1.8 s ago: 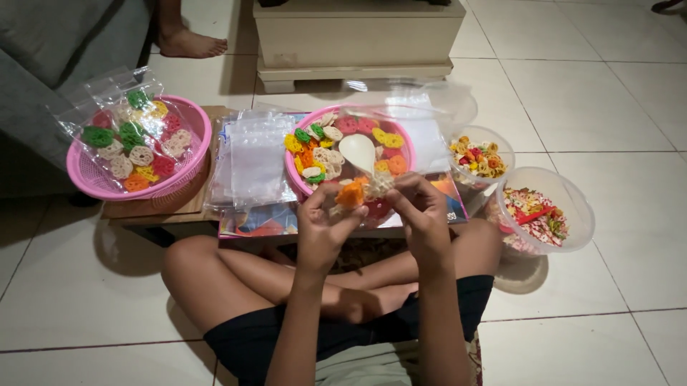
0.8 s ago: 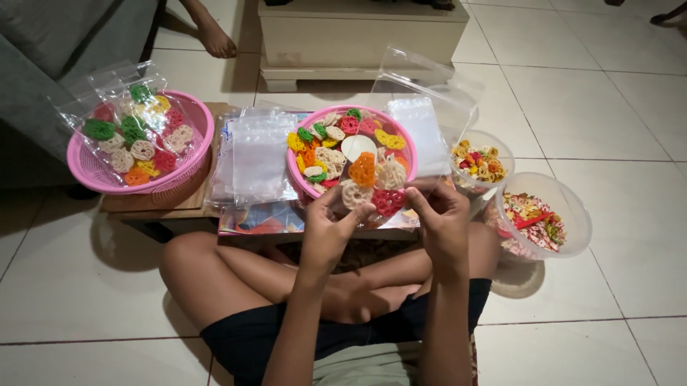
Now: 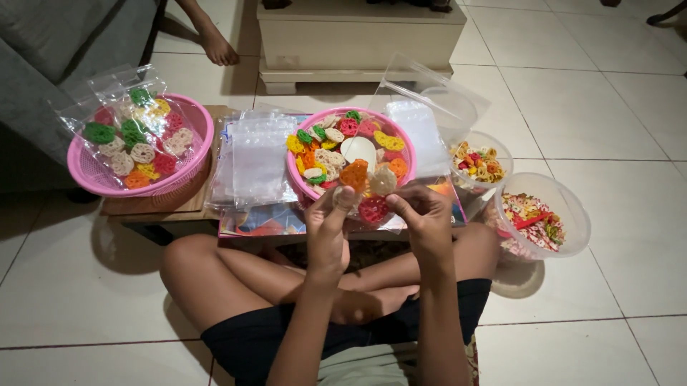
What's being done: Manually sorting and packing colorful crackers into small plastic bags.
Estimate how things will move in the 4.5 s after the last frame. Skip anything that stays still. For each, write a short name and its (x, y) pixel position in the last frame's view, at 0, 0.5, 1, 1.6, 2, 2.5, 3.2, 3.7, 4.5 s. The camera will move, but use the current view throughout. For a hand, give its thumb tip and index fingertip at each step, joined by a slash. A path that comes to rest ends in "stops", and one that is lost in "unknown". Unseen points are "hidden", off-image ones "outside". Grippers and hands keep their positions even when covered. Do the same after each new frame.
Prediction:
clear zip bag with crackers: (397, 148) (385, 154) (383, 155) (385, 154) (385, 155) (401, 140) (400, 165) (339, 179) (251, 207)
left hand: (349, 191)/(353, 186) (340, 186)/(336, 177) (338, 186)/(332, 188) (338, 184)/(337, 189) (338, 192)/(336, 196) (387, 207)/(369, 182) (356, 191)/(337, 175) (273, 196)/(295, 179) (188, 226)/(217, 181)
right hand: (384, 199)/(387, 197) (376, 203)/(379, 202) (379, 198)/(379, 198) (378, 194)/(381, 197) (378, 199)/(381, 202) (395, 184)/(395, 190) (390, 182)/(396, 174) (334, 201)/(336, 192) (319, 219)/(324, 187)

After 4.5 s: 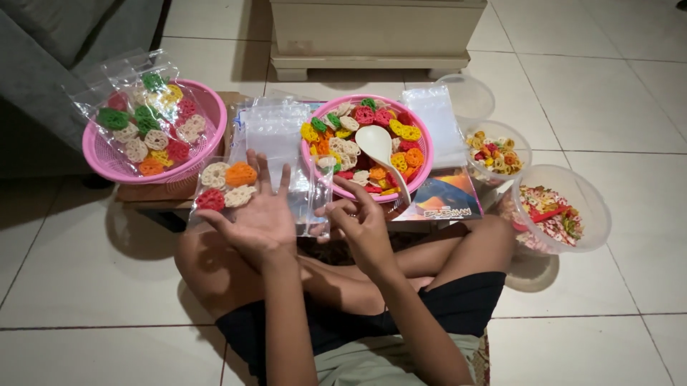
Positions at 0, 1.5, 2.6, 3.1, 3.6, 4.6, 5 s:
clear zip bag with crackers: (261, 195) (274, 188) (267, 184) (268, 184) (272, 188) (276, 192) (275, 194)
white plastic spoon: (383, 159) (383, 159) (386, 155) (393, 158) (406, 164) (366, 203) (351, 207)
white wheel cracker: hidden hidden hidden (360, 150) (370, 154) (318, 205) (307, 205)
left hand: (197, 214)/(226, 168) (232, 197)/(259, 169) (223, 192)/(255, 170) (220, 196)/(250, 163) (226, 192)/(253, 173) (236, 199)/(262, 182) (236, 207)/(259, 174)
right hand: (329, 209)/(335, 177) (334, 233)/(344, 197) (437, 176)/(428, 160) (443, 170)/(440, 167) (462, 177)/(458, 174) (438, 209)/(431, 199) (425, 213)/(415, 205)

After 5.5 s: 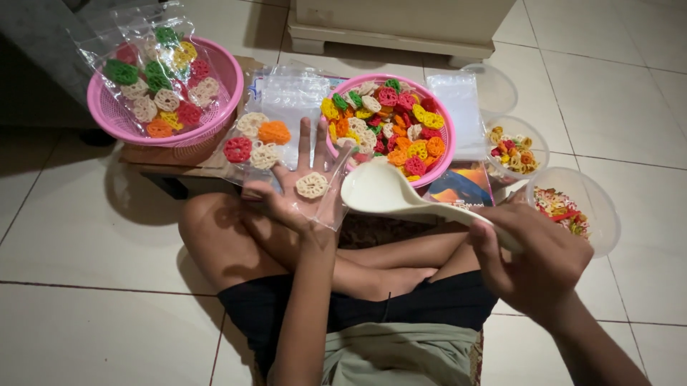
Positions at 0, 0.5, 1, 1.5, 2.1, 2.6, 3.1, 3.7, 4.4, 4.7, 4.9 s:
clear zip bag with crackers: (288, 172) (306, 167) (319, 170) (321, 171) (327, 172) (330, 173) (332, 171) (347, 168) (305, 163) (294, 166) (299, 170)
white plastic spoon: (413, 203) (369, 199) (372, 197) (385, 202) (367, 196) (367, 195) (383, 198) (404, 197) (447, 209) (452, 201) (448, 173)
white wheel cracker: (311, 186) (290, 170) (292, 175) (296, 173) (288, 172) (287, 167) (290, 164) (307, 172) (268, 175) (254, 173) (262, 169)
left hand: (248, 187)/(280, 184) (257, 192)/(325, 118) (279, 189)/(323, 136) (285, 189)/(331, 134) (287, 192)/(325, 139) (293, 190)/(338, 142) (289, 176)/(324, 146) (315, 160)/(315, 152) (248, 173)/(282, 130) (274, 170)/(279, 140) (279, 174)/(276, 178)
right hand: (473, 221)/(478, 210) (427, 227)/(431, 216) (426, 232)/(429, 219) (448, 241)/(447, 229) (418, 240)/(423, 224) (417, 236)/(421, 220) (442, 235)/(445, 229) (462, 237)/(467, 227) (530, 231)/(520, 223) (532, 224)/(521, 220) (503, 202)/(500, 192)

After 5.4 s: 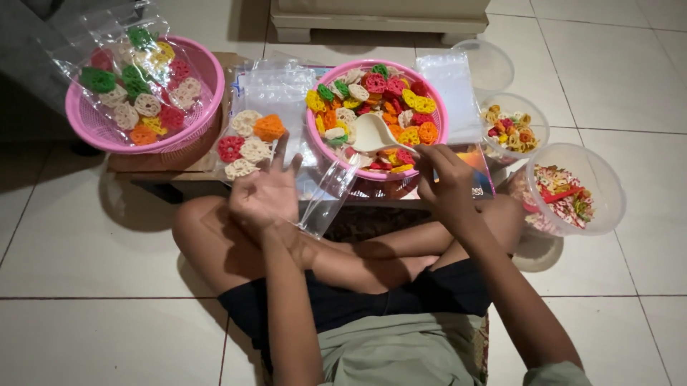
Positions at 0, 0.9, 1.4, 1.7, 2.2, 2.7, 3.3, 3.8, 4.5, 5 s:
clear zip bag with crackers: (283, 172) (274, 174) (270, 176) (266, 174) (275, 172) (285, 171) (294, 171) (284, 167) (285, 162) (317, 162)
white plastic spoon: (388, 140) (390, 142) (415, 143) (419, 173) (382, 189) (358, 178) (350, 172) (428, 159) (389, 137) (405, 122)
white wheel cracker: (240, 169) (237, 177) (235, 181) (235, 183) (246, 181) (257, 185) (265, 184) (243, 184) (247, 181) (290, 176)
white wheel cracker: hidden (355, 136) (379, 137) (370, 166) (334, 181) (310, 165) (299, 155) (284, 152) (284, 146) (325, 142)
left hand: (256, 176)/(257, 165) (211, 169)/(246, 146) (207, 171)/(244, 150) (212, 173)/(232, 167) (222, 172)/(246, 153) (239, 174)/(255, 164) (253, 171)/(274, 156) (262, 165)/(262, 163) (278, 170)/(265, 156) (312, 161)/(297, 144)
right hand: (417, 154)/(413, 149) (432, 152)/(425, 152) (475, 151)/(465, 150) (493, 186)/(485, 179) (448, 192)/(439, 192) (414, 175)/(422, 164) (417, 173)/(420, 168) (511, 173)/(524, 175) (419, 161)/(427, 158) (371, 184)/(370, 177)

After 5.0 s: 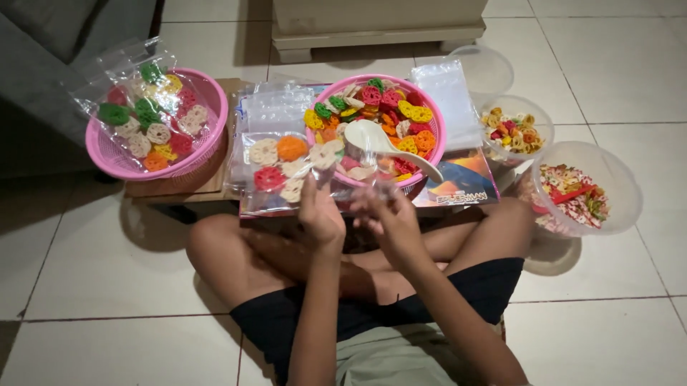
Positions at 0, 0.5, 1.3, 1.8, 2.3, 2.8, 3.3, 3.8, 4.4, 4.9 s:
clear zip bag with crackers: (317, 176) (394, 153) (399, 159) (386, 170) (393, 153) (401, 156) (424, 155) (393, 171) (355, 189) (357, 188)
white wheel cracker: (293, 191) (365, 191) (393, 208) (387, 219) (384, 204) (392, 194) (399, 185) (358, 190) (313, 179) (314, 179)
white wheel cracker: (324, 155) (392, 139) (426, 173) (418, 185) (427, 176) (432, 182) (423, 147) (395, 161) (352, 179) (356, 179)
left hand: (312, 174)/(298, 160) (361, 175)/(362, 168) (392, 175)/(387, 168) (385, 171)/(381, 169) (401, 181)/(391, 175) (413, 186)/(398, 174) (362, 165)/(355, 146) (304, 165)/(323, 141) (291, 170)/(323, 150) (292, 178)/(332, 154)
right hand: (370, 193)/(369, 186) (445, 111)/(437, 108) (407, 180)/(409, 174) (398, 190)/(401, 182) (414, 169)/(415, 172) (420, 182)/(420, 172) (408, 181)/(416, 179) (469, 190)/(455, 170) (390, 229)/(381, 210) (396, 229)/(400, 206)

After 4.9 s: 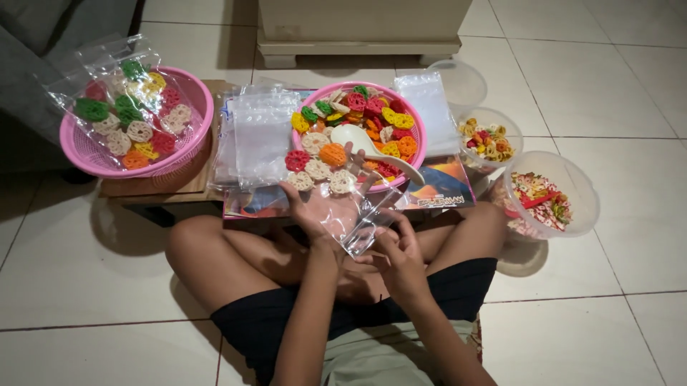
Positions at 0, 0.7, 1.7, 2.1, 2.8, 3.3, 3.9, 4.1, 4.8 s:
clear zip bag with crackers: (342, 191) (328, 187) (274, 189) (265, 189) (267, 191) (265, 191) (269, 189) (267, 188) (257, 191)
white plastic spoon: (370, 150) (370, 150) (363, 143) (357, 146) (370, 139) (370, 150) (349, 150) (353, 144) (376, 202)
white wheel cracker: (301, 181) (286, 180) (239, 186) (229, 191) (231, 191) (229, 194) (233, 191) (230, 190) (227, 196)
white wheel cracker: (341, 182) (328, 178) (278, 178) (267, 180) stops
white wheel cracker: hidden hidden hidden hidden hidden hidden (327, 143) (324, 134) (335, 197)
left hand: (279, 178)/(319, 157) (275, 169)/(311, 164) (226, 182)/(256, 170) (214, 187)/(241, 162) (214, 186)/(243, 162) (213, 190)/(241, 165) (221, 185)/(246, 163) (219, 185)/(245, 162) (216, 189)/(238, 171)
right hand: (380, 231)/(383, 209) (422, 190)/(423, 185) (410, 158)/(384, 138) (393, 156)/(378, 143) (418, 156)/(393, 137) (413, 159)/(390, 138) (390, 158)/(374, 142) (399, 160)/(378, 141) (447, 211)/(416, 195)

